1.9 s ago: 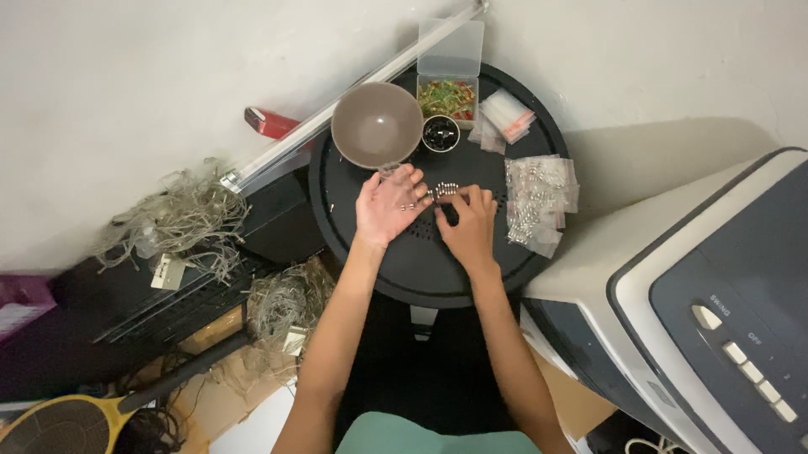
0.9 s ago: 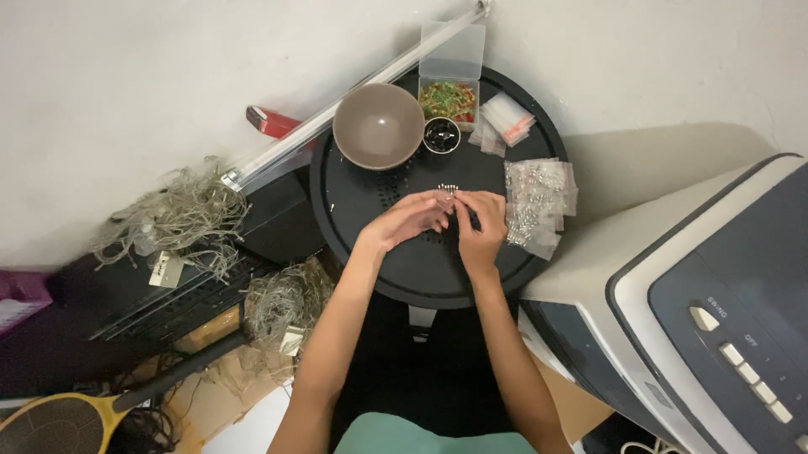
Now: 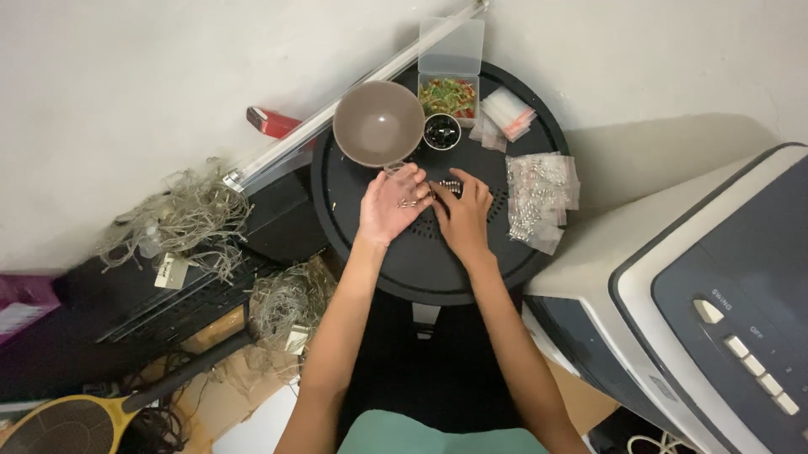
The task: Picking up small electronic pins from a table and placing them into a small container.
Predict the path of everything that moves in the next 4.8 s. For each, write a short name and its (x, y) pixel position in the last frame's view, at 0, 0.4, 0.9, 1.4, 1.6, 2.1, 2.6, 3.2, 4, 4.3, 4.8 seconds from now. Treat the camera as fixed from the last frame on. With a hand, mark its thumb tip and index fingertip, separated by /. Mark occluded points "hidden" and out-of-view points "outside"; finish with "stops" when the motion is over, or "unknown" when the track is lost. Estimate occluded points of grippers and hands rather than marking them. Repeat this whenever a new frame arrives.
small clear zip bag of metal pins: (403, 187) (403, 185) (402, 185) (404, 186) (415, 189) (430, 208) (417, 192) (404, 184) (425, 202) (428, 204) (419, 186)
left hand: (380, 171)/(415, 166) (380, 170)/(415, 165) (382, 169)/(415, 165) (388, 168)/(420, 166) (406, 172)/(434, 173) (433, 195)/(456, 198) (406, 174)/(436, 175) (387, 167)/(417, 163) (431, 189)/(450, 188) (435, 192)/(455, 191) (408, 171)/(436, 172)
right hand: (434, 199)/(433, 188) (435, 199)/(435, 191) (435, 202)/(441, 201) (447, 210)/(452, 208) (456, 198)/(455, 199) (463, 194)/(477, 182) (457, 194)/(457, 182) (433, 197)/(432, 190) (463, 188)/(470, 188) (464, 189)/(463, 188) (459, 194)/(460, 180)

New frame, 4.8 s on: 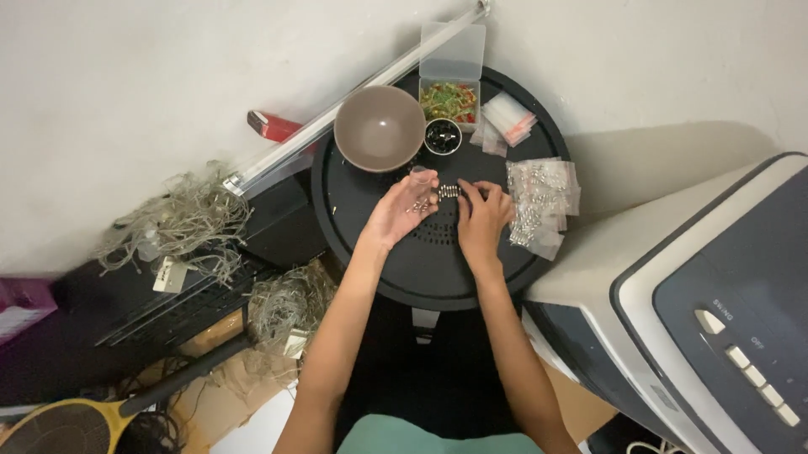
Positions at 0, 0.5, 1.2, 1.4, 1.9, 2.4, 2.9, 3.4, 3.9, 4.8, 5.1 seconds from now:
left hand: (408, 175)/(436, 176) (408, 175)/(435, 174) (430, 187)/(448, 185) (419, 177)/(441, 176) (407, 168)/(433, 166) (425, 177)/(445, 175) (391, 181)/(424, 166) (388, 170)/(421, 156) (390, 168)/(421, 156) (432, 189)/(453, 183) (414, 174)/(444, 174)
right hand: (459, 198)/(460, 184) (463, 195)/(467, 194) (446, 182)/(453, 173) (467, 175)/(466, 165) (458, 191)/(454, 183) (467, 176)/(474, 173) (460, 185)/(458, 180) (453, 195)/(450, 184) (454, 196)/(452, 187) (462, 181)/(462, 178) (465, 176)/(464, 170)

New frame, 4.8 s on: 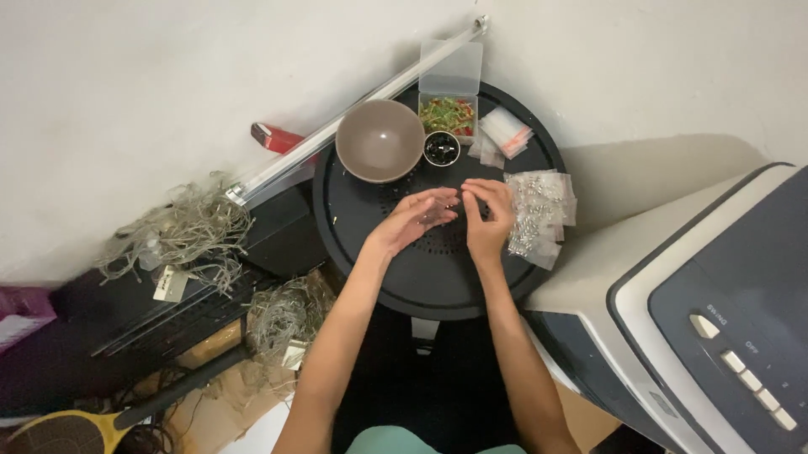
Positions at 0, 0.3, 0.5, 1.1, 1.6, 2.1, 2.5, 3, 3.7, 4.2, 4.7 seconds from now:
small clear zip bag of metal pins: (432, 209) (428, 199) (423, 192) (420, 181) (421, 187) (421, 188) (425, 193) (441, 216) (422, 196) stops
left hand: (434, 198)/(454, 192) (416, 183)/(445, 183) (403, 169)/(443, 170) (433, 200)/(442, 161) (419, 179)/(447, 165) (399, 171)/(440, 164) (410, 175)/(441, 173) (441, 201)/(465, 212) (402, 178)/(441, 175) stops
right hand: (463, 190)/(464, 187) (466, 186)/(465, 180) (462, 193)/(457, 190) (464, 192)/(459, 190) (466, 194)/(461, 190) (455, 202)/(451, 195) (451, 206)/(453, 197) (462, 197)/(470, 197) (452, 206)/(450, 195) (450, 207)/(449, 199) (449, 205)/(448, 201)

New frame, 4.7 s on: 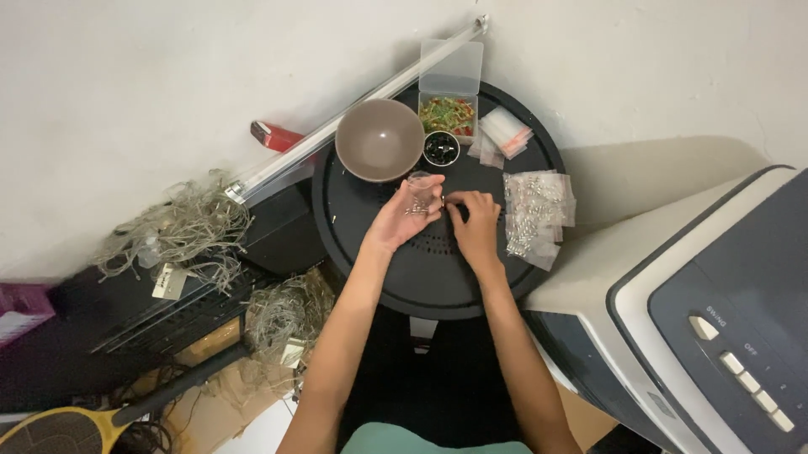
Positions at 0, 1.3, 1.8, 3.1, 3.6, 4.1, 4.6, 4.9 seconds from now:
small metal pin: hidden (444, 198) (443, 199) (472, 191) (477, 186) (480, 189) stops
right hand: (448, 204)/(447, 200) (449, 201)/(444, 193) (443, 203)/(441, 196) (463, 194)/(475, 179) (476, 191)/(480, 177) (472, 193)/(484, 176) (478, 195)/(480, 184) (480, 192)/(480, 185)

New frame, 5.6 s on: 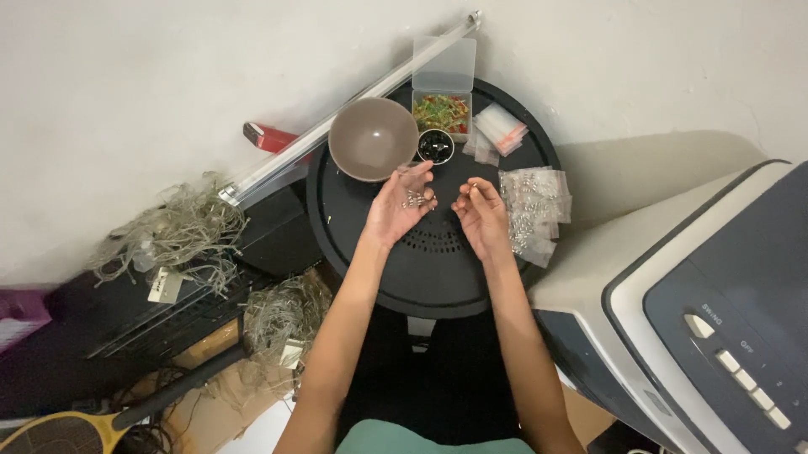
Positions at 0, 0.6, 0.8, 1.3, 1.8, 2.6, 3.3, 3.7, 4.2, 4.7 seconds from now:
small clear zip bag of metal pins: (410, 187) (414, 188) (414, 188) (414, 189) (422, 194) (441, 209) (427, 192) (432, 191) (453, 187) (453, 182)
small metal pin: (472, 185) (470, 186) (450, 194) (474, 185) (466, 192) hidden hidden hidden hidden hidden
left hand: (395, 170)/(430, 164) (397, 171)/(432, 164) (398, 170)/(432, 164) (396, 170)/(430, 163) (410, 174)/(441, 175) (440, 191)/(463, 204) (415, 174)/(443, 182) (419, 174)/(447, 175) (430, 188)/(436, 177) (447, 199)/(447, 197)
right hand: (472, 190)/(470, 181) (472, 187)/(472, 183) (454, 195)/(451, 190) (472, 187)/(471, 181) (466, 192)/(472, 188) (474, 192)/(469, 184) (437, 204)/(442, 203) (430, 205)/(431, 202) (447, 196)/(450, 194) (448, 199)/(454, 196)

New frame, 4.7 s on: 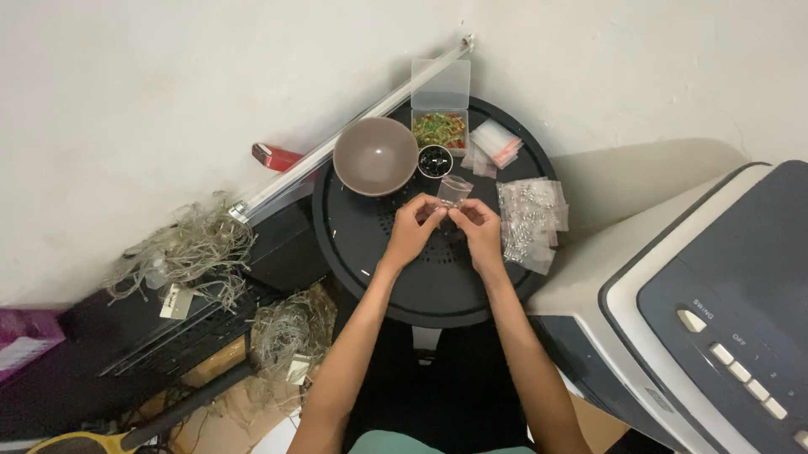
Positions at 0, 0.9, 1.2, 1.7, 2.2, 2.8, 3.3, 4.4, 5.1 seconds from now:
small clear zip bag of metal pins: (452, 193) (453, 194) (455, 194) (455, 194) (456, 198) (453, 198) (452, 204) (415, 208) (415, 205)
left hand: (447, 209)/(447, 207) (449, 214)/(444, 214) (450, 213)/(446, 216) (448, 214)/(443, 220) (442, 206)/(443, 221) (447, 211)/(439, 213) (436, 202)/(443, 210) (401, 185)/(433, 189) (400, 184)/(427, 182)

